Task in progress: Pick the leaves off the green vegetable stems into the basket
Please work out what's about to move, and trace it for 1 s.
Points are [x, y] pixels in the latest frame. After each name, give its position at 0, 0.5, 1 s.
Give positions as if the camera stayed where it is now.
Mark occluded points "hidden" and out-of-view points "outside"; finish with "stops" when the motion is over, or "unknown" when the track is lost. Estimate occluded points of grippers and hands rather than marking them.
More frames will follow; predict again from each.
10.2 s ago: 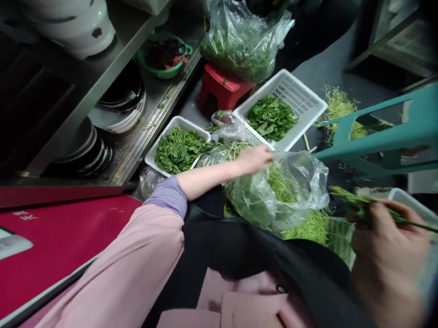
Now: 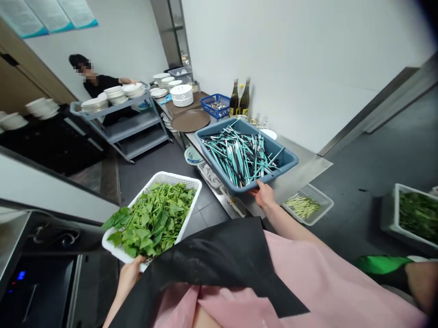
white basket of picked leaves: hidden [150, 187] [152, 159]

